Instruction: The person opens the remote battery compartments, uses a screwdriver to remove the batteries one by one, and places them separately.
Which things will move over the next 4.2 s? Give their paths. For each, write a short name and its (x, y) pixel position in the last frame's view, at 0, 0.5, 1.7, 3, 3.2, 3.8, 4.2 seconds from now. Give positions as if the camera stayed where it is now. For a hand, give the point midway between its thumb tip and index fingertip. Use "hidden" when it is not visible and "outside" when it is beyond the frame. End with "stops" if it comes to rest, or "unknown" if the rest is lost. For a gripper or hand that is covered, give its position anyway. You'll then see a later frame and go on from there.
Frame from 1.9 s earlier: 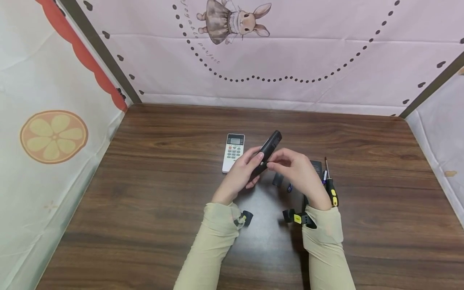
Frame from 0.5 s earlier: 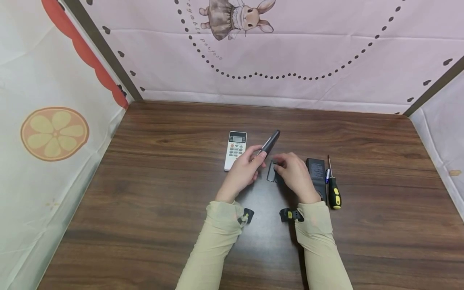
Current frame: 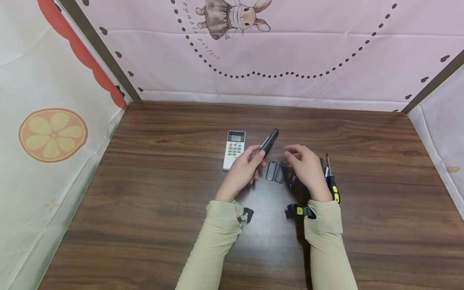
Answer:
black and yellow screwdriver: (331, 180) hidden (333, 182) (295, 167) (293, 167) (290, 167) (289, 168)
right hand: (275, 151) (290, 148) (323, 184) (285, 167) (282, 168) (279, 167) (277, 167)

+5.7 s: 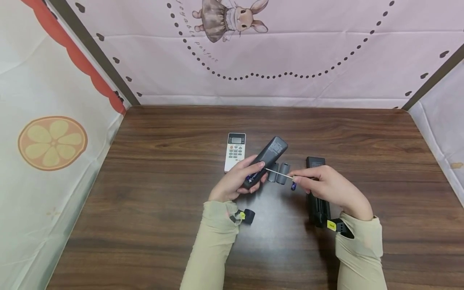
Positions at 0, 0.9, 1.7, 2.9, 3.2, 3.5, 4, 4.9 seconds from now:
small black remote: (265, 162) (265, 161) (264, 160) (258, 151) (259, 150) (255, 148) stops
black and yellow screwdriver: (293, 177) (294, 176) (292, 175) (281, 180) (279, 179) (276, 178) (274, 178) (273, 176)
blue and silver battery: (252, 176) (253, 173) (253, 171) (253, 163) (255, 162) (252, 159) stops
blue and silver battery: hidden (256, 174) (256, 172) (257, 163) (259, 162) (256, 159) stops
left hand: (256, 162) (256, 160) (254, 158) (247, 147) (248, 148) (244, 146) stops
right hand: (282, 177) (283, 177) (283, 176) (270, 178) (266, 178) (263, 178) stops

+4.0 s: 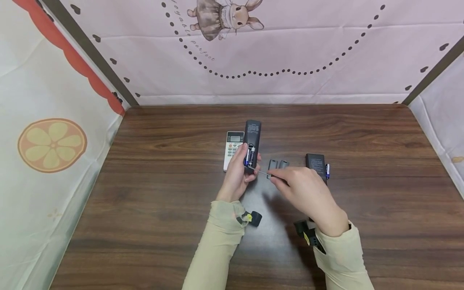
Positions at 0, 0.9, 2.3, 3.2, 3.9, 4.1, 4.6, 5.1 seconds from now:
small black remote: (251, 147) (250, 146) (255, 151) (267, 152) (269, 151) (268, 151) (262, 153) (260, 163)
black and yellow screwdriver: (272, 176) (270, 174) (295, 159) (302, 157) (303, 158) stops
blue and silver battery: (247, 157) (246, 157) (256, 165) hidden hidden hidden (272, 175) (272, 175)
blue and silver battery: (252, 157) (249, 157) (259, 165) hidden hidden hidden (276, 170) (276, 170)
left hand: (240, 144) (239, 143) (250, 150) (255, 157) (258, 158) (258, 156) (254, 155) (250, 168)
right hand: (259, 175) (257, 175) (284, 158) (290, 158) stops

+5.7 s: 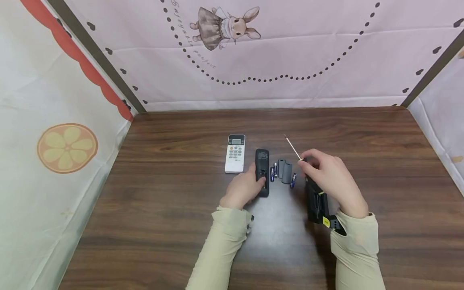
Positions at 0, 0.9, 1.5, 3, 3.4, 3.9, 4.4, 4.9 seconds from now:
small black remote: (262, 172) (250, 171) (239, 173) stops
black and yellow screwdriver: (302, 160) (285, 185) (279, 188) stops
white remote: (235, 154) (235, 154) (235, 154) (230, 161) (228, 161) (236, 158) (260, 149) (259, 149)
left hand: (250, 170) (247, 169) (245, 164) (224, 164) (217, 164) (221, 157) (242, 149) (248, 158)
right hand: (289, 161) (274, 178) (271, 174) (271, 165) (271, 165) (266, 165) (255, 158) (249, 160)

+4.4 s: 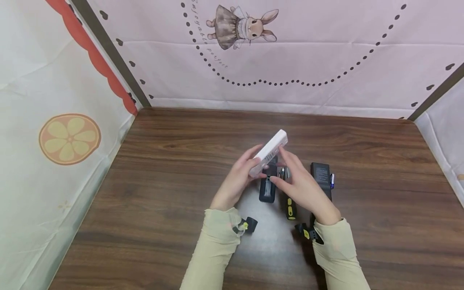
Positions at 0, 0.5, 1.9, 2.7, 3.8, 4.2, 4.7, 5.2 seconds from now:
white remote: (268, 153) (267, 153) (265, 154) (265, 155) (219, 147) (225, 148) (230, 150) (234, 150)
white battery cover: hidden (259, 172) (258, 172) (258, 175) (246, 172) (249, 176) (249, 177) (253, 178)
left hand: (252, 152) (258, 161) (257, 161) (260, 163) (216, 151) (221, 152) (222, 152) (225, 155)
right hand: (265, 162) (259, 164) (254, 173) (258, 176) (239, 170) (242, 174) (244, 174) (266, 177)

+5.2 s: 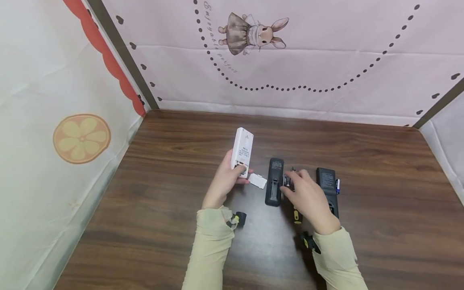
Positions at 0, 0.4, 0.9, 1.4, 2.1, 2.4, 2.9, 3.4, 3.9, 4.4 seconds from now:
black and yellow screwdriver: (297, 209) (297, 209) (294, 195) (291, 181) (290, 180) (290, 182) (291, 183) (292, 185) (292, 191) (288, 193)
white remote: (241, 152) (243, 153) (244, 153) (247, 150) (248, 147) (252, 148) (265, 153) (267, 155) (262, 154) (250, 151)
left hand: (233, 157) (234, 158) (236, 157) (235, 150) (236, 150) (243, 151) (254, 157) (256, 160) (254, 160) (249, 160)
right hand: (273, 180) (281, 192) (281, 190) (276, 181) (269, 182) (270, 184) (271, 186) (269, 187) (269, 186) (265, 189)

